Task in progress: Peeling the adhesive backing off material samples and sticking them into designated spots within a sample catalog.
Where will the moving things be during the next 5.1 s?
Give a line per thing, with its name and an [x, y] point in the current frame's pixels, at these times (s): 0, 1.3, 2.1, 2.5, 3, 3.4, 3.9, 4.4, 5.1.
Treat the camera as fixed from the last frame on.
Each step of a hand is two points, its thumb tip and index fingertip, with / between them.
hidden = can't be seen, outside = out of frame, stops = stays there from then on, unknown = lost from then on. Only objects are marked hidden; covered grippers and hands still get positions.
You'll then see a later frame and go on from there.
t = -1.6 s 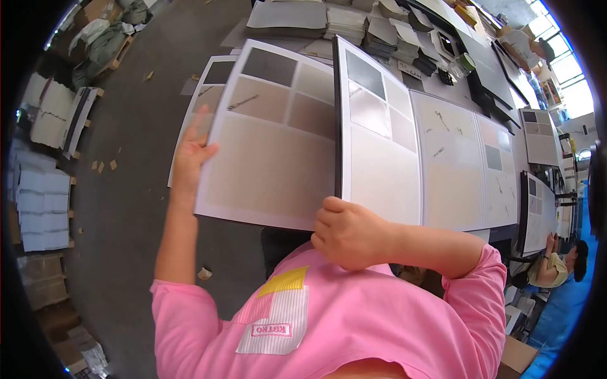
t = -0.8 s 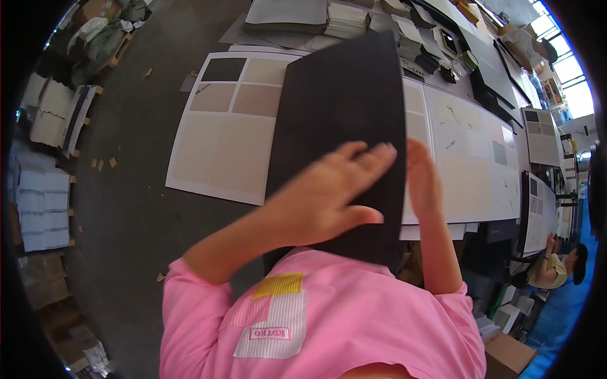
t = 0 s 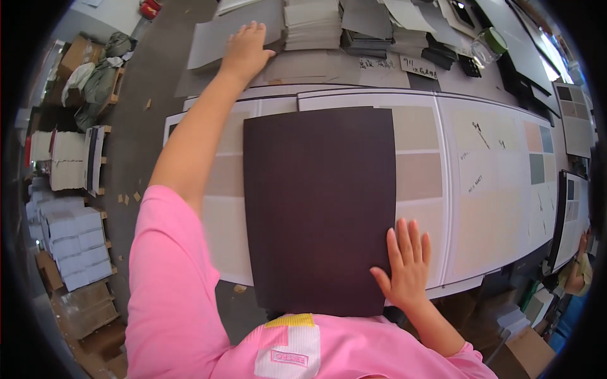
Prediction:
large gray sample sheet: [234, 33] [309, 119] [305, 240] [270, 348] [312, 320] [315, 317] [305, 366] outside outside
left hand: [270, 46]/[262, 25] [288, 182]/[307, 154] [312, 225]/[321, 213] [334, 301]/[355, 290] [346, 286]/[368, 272] [347, 298]/[370, 278] [348, 325]/[372, 312] [338, 337]/[358, 280] [341, 322]/[358, 269]
right hand: [373, 268]/[390, 230] [375, 294]/[370, 294] [394, 298]/[394, 305] [346, 301]/[344, 299] [425, 270]/[430, 271] [384, 268]/[388, 265] [349, 326]/[357, 322] [345, 314]/[347, 310] [345, 304]/[348, 305]

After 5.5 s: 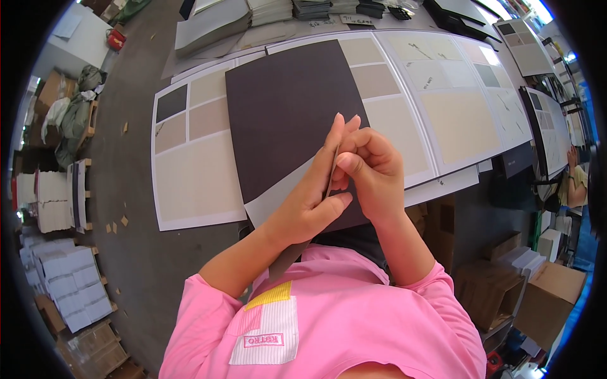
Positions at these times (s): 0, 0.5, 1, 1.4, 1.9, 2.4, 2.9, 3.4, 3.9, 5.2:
large gray sample sheet: [292, 197] [291, 190] [294, 187] [309, 189] [400, 218] [409, 214] [364, 192] [302, 161] [305, 179] [307, 177]
left hand: [343, 199]/[338, 116] [332, 186]/[337, 112] [338, 182]/[348, 118] [348, 176]/[361, 143] [362, 169]/[375, 164] [384, 164]/[395, 129] [296, 175]/[288, 170] [248, 188]/[221, 150] [259, 210]/[244, 173] [263, 212]/[244, 172]
right hand: [339, 153]/[343, 158] [350, 170]/[343, 163] [355, 171]/[349, 169] [372, 170]/[366, 173] [452, 196]/[444, 198] [414, 246]/[409, 242] [415, 244]/[430, 216] [380, 160]/[381, 152] [375, 174]/[377, 163] [376, 170]/[378, 158]

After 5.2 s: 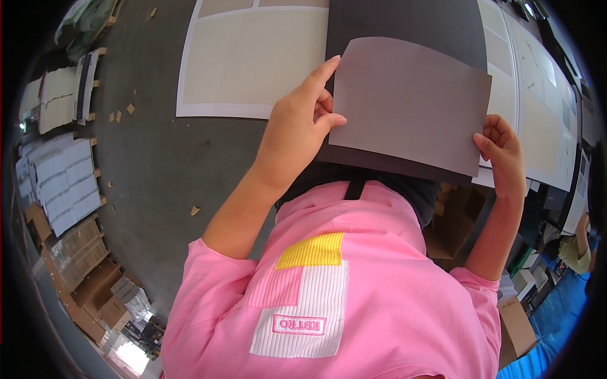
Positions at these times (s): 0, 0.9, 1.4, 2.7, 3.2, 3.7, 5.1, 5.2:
large gray sample sheet: [411, 104] [414, 102] [415, 104] [418, 106] [420, 103] [426, 102] [416, 96] [416, 96]
left hand: [340, 122]/[336, 63] [338, 121]/[334, 63] [336, 122]/[328, 62] [328, 118]/[321, 60] [330, 117]/[324, 58] [333, 107]/[323, 61] outside outside
right hand: [475, 135]/[478, 123] [475, 136]/[480, 123] [469, 136]/[477, 125] [456, 161]/[476, 125] [381, 180]/[405, 122] [397, 134]/[415, 86] [328, 122]/[327, 68] [328, 151]/[322, 95]

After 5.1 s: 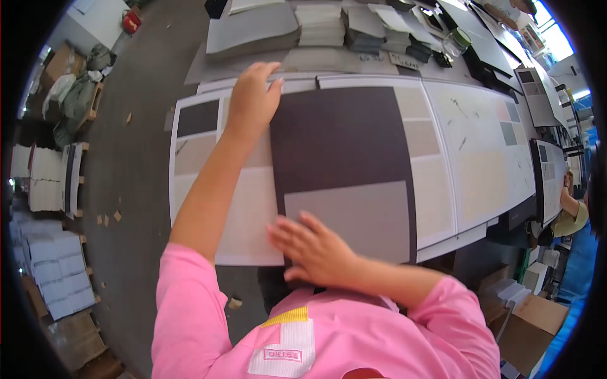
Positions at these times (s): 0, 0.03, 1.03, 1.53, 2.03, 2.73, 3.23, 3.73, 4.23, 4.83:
small beige sample sheet: [319, 14] [319, 14] [370, 174] [371, 252] [373, 260] [363, 248] [367, 250] [364, 256] [324, 169] [308, 152]
small tan backing paper: hidden hidden hidden hidden hidden hidden hidden [364, 217] [428, 169] [378, 187]
left hand: [280, 85]/[278, 69] [289, 68]/[287, 53] [373, 194]/[361, 126] [378, 255]/[376, 179] [375, 267]/[375, 187] [360, 245]/[365, 181] [361, 242]/[375, 186] [340, 231]/[357, 235] [306, 187]/[287, 173] [284, 158]/[273, 153]
right hand: [290, 261]/[280, 219] [294, 282]/[281, 241] [373, 174]/[379, 178] [367, 223]/[367, 225] [361, 236]/[370, 235] [370, 234]/[365, 224] [370, 237]/[369, 237] [387, 210]/[376, 219] [472, 132]/[441, 128] [352, 154]/[360, 161]

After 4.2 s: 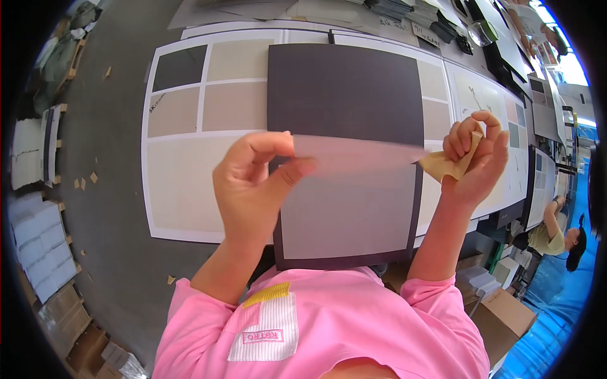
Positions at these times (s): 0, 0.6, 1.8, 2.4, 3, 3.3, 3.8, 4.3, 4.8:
small beige sample sheet: [356, 154] [317, 120] [304, 129] [307, 131] [315, 135] stops
small charcoal sample sheet: outside outside outside outside outside outside outside [329, 130] [356, 215]
small tan backing paper: [450, 161] [389, 169] [382, 172] [377, 176] [432, 148] hidden hidden hidden hidden
left hand: [314, 166]/[292, 145] [282, 122]/[269, 115] [281, 133]/[277, 127] [281, 135]/[275, 128] [305, 144]/[278, 80] unknown
right hand: [503, 136]/[472, 122] [363, 126]/[371, 135] [349, 135]/[360, 142] [347, 137]/[359, 146] [396, 106]/[418, 113] [401, 11]/outside outside [374, 131]/[379, 135] [362, 174]/[362, 182]

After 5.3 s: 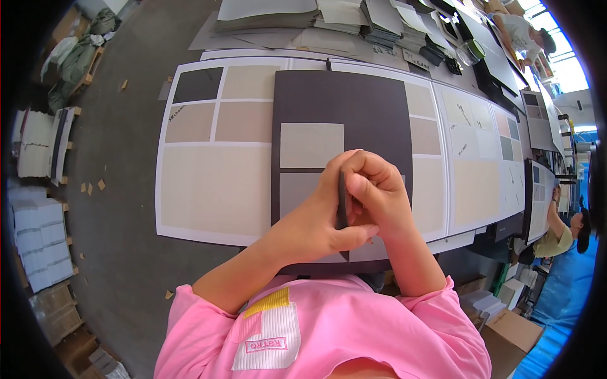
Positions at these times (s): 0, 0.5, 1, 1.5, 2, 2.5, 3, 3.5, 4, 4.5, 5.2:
small charcoal sample sheet: [342, 206] [342, 208] [346, 210] [346, 211] [333, 196] [339, 197] [346, 205] [302, 126] [324, 98] [311, 99] [311, 100]
small tan backing paper: hidden hidden hidden hidden [373, 216] [361, 209] [408, 173] [442, 145] [388, 144] [378, 127] [379, 128]
small tan backing paper: hidden hidden hidden hidden hidden hidden [350, 170] [446, 135] [391, 115] [369, 115] [370, 119]
left hand: [372, 234]/[360, 157] [373, 234]/[357, 157] [376, 240]/[361, 161] [376, 241]/[361, 161] [357, 220]/[339, 143] [366, 230]/[346, 142] [327, 178]/[337, 173] [256, 125]/[243, 107] [291, 104]/[277, 82] [285, 98]/[278, 93] [287, 101]/[281, 96]
right hand: [347, 173]/[349, 186] [345, 180]/[349, 190] [350, 182]/[353, 193] [347, 181]/[351, 192] [350, 183]/[345, 178] [351, 187]/[348, 188] [362, 169]/[357, 179] [460, 119]/[453, 113] [362, 109]/[367, 112] [341, 100]/[356, 107] [344, 103]/[357, 108]

